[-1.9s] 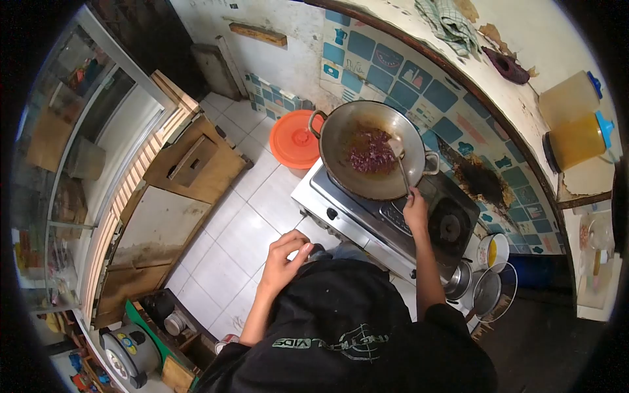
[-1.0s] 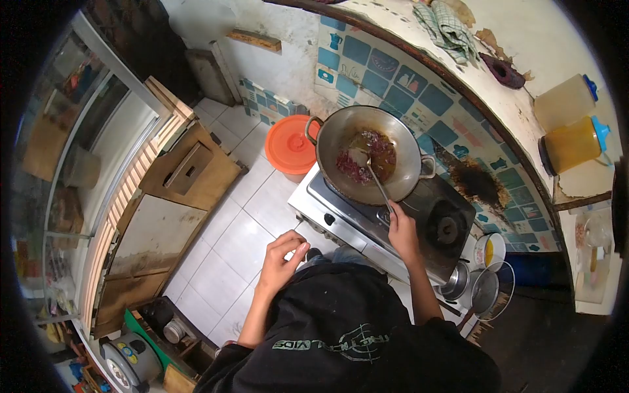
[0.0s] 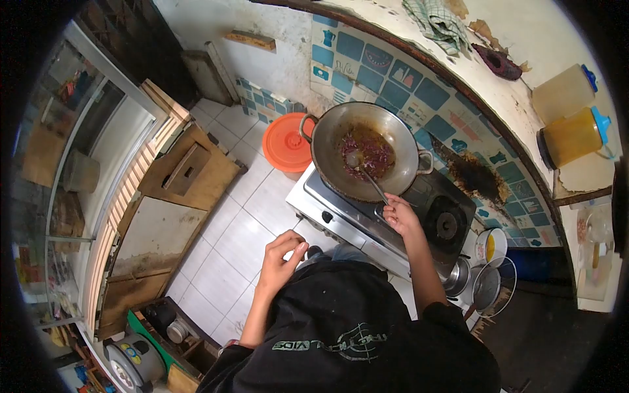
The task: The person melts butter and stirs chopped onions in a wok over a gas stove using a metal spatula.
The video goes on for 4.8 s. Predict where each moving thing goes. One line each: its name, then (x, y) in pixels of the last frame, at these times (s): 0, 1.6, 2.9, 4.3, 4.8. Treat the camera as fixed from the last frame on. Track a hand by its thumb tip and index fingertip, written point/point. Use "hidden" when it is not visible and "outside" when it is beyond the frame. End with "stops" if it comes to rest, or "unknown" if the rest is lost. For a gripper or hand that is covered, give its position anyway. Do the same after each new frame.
metal spatula: (370, 178) (383, 169) (363, 176) (388, 177) (375, 175)
left hand: (307, 245)/(305, 248) (312, 241)/(309, 246) (296, 239)/(301, 232) (360, 231)/(362, 228) (365, 224)/(366, 221)
right hand: (389, 199)/(385, 194) (400, 206)/(399, 189) (381, 211)/(380, 199) (402, 195)/(399, 199) (395, 203)/(396, 200)

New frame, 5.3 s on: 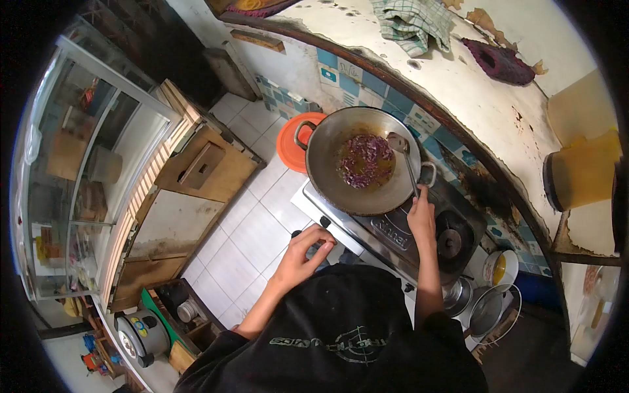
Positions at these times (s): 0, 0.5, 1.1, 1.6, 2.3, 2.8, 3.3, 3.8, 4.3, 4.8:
metal spatula: (408, 164) (380, 181) (359, 190) (362, 195) (374, 187) (380, 182) (398, 175) (373, 192) (366, 192) (366, 191)
right hand: (416, 200)/(421, 188) (392, 210)/(393, 200) (381, 227)/(380, 216) (383, 231)/(382, 219) (387, 228)/(389, 215) (395, 228)/(397, 212) (405, 209)/(406, 198) (386, 221)/(385, 213) (385, 226)/(383, 216) (384, 230)/(384, 217)

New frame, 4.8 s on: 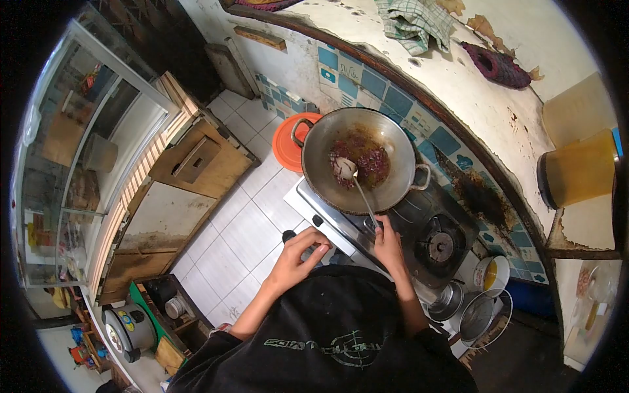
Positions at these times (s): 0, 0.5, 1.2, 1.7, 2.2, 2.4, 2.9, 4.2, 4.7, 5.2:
metal spatula: (361, 190) (371, 194) (370, 191) (383, 190) (373, 195) (372, 196) (370, 198) (379, 185) (359, 191) (375, 172)
right hand: (378, 229)/(378, 216) (381, 224)/(382, 216) (386, 217)/(386, 209) (396, 228)/(395, 211) (390, 235)/(388, 216) (388, 236)/(386, 219) (387, 237)/(385, 221) (389, 214)/(387, 204) (375, 224)/(372, 213) (389, 218)/(389, 200)

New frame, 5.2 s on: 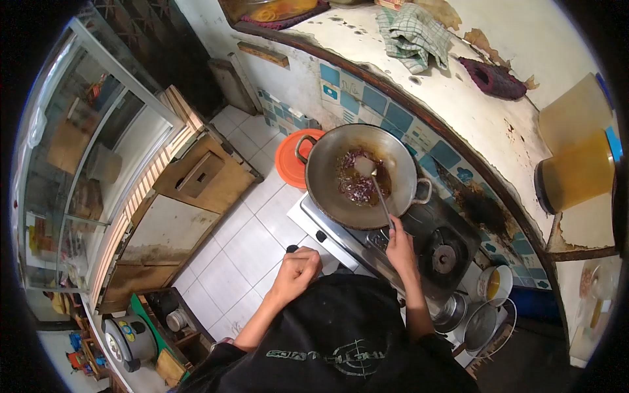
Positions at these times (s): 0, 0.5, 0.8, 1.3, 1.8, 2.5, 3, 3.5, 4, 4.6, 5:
metal spatula: (377, 188) (387, 191) (368, 199) (360, 200) (398, 186) (365, 210) (357, 210) (361, 216) (402, 190) (377, 206) (360, 210)
left hand: (317, 255)/(311, 274) (309, 261)/(305, 281) (315, 262)/(311, 283) (318, 261)/(314, 281) (315, 265)/(310, 286) (317, 267)/(311, 289) (319, 267)/(314, 287) (323, 265)/(318, 286) (321, 264)/(317, 286) stops
right hand: (392, 232)/(392, 215) (398, 224)/(397, 212) (381, 228)/(378, 217) (379, 244)/(378, 226) (404, 231)/(405, 212) (379, 243)/(377, 232) (375, 250)/(372, 237) (380, 256)/(379, 240) (405, 232)/(407, 215) (386, 232)/(385, 223) (374, 241)/(371, 231)

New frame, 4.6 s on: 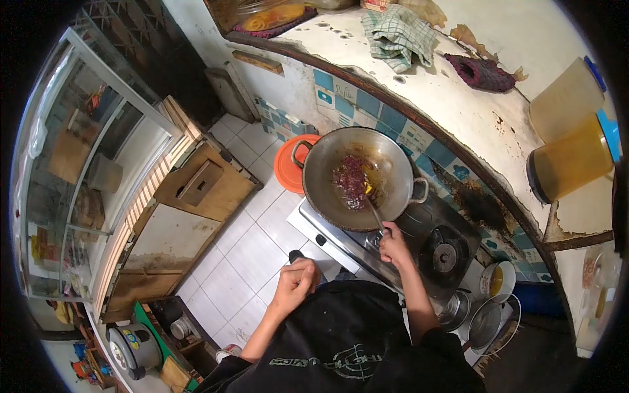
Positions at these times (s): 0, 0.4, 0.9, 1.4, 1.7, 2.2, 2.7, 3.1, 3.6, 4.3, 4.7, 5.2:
metal spatula: (374, 207) (357, 212) (354, 209) (358, 209) (357, 211) (364, 208) (368, 208) (389, 192) (373, 208) (349, 195) (394, 186) (361, 202)
left hand: (311, 265)/(310, 287) (311, 265)/(311, 287) (315, 267)/(313, 289) (314, 265)/(313, 287) (314, 266)/(312, 288) (309, 261)/(305, 284) (278, 246)/(277, 267) (256, 244)/(258, 266) (249, 242)/(251, 264) (251, 237)/(251, 259) (250, 236)/(253, 257) (252, 232)/(254, 254)
right hand: (383, 232)/(382, 223) (372, 241)/(369, 232) (372, 248)/(370, 234) (378, 252)/(376, 236) (373, 248)/(371, 239) (379, 231)/(379, 224) (386, 234)/(384, 229) (398, 229)/(403, 219) (382, 233)/(384, 232) (366, 230)/(370, 222) (400, 225)/(405, 217) (370, 228)/(371, 225)

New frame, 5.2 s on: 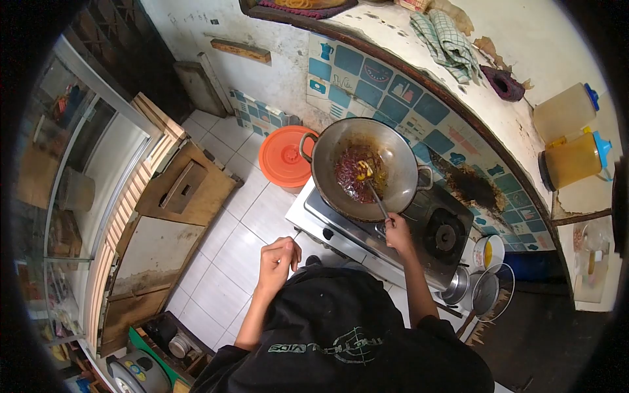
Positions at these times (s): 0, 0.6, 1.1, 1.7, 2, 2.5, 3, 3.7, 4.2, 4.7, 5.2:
metal spatula: (374, 193) (362, 186) (364, 190) (405, 180) (383, 187) (363, 196) (359, 184) (376, 198) (366, 201) (370, 194) (391, 188)
right hand: (387, 218)/(385, 215) (380, 221)/(381, 211) (381, 221)/(381, 213) (411, 212)/(412, 205) (394, 215)/(395, 209) (379, 222)/(375, 219) (378, 222)/(378, 211) (391, 221)/(391, 219) (388, 220)/(377, 221) (390, 216)/(378, 216) (402, 217)/(401, 215)

